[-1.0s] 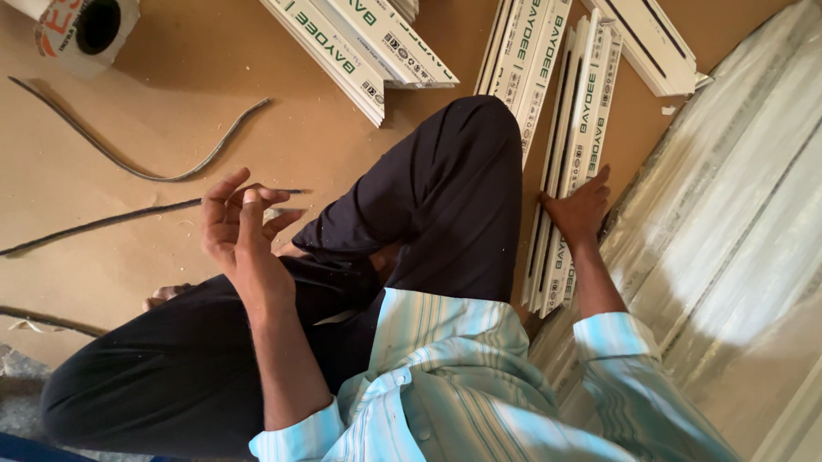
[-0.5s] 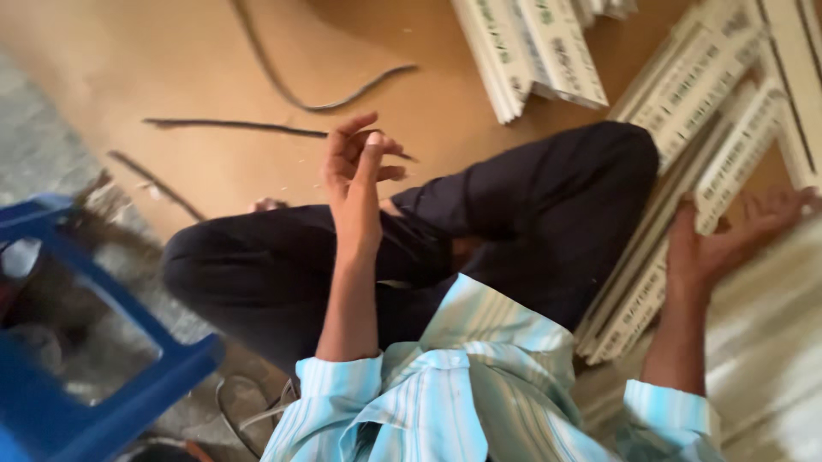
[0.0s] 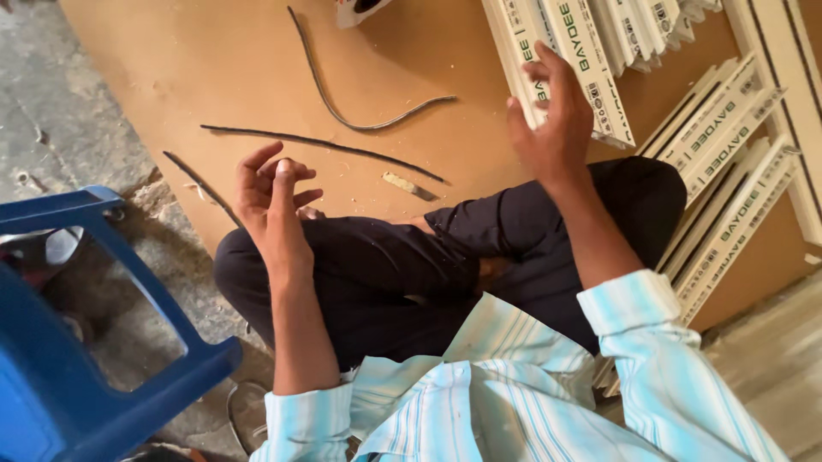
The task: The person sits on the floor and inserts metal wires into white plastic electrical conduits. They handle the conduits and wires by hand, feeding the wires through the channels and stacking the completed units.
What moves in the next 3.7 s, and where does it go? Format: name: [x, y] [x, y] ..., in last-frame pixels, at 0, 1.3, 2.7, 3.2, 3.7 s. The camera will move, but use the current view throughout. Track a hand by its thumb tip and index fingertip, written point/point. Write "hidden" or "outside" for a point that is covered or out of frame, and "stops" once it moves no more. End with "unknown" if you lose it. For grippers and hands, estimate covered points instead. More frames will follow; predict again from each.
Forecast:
white plastic channel profile: [520, 54] [466, 79] [288, 117] stops
left hand: [288, 161]/[280, 142] [372, 146]/[372, 121] [322, 152]/[349, 148] stops
right hand: [521, 101]/[545, 53] [460, 131]/[487, 84] [434, 117]/[438, 91] [439, 104]/[451, 101] [426, 84]/[444, 82]

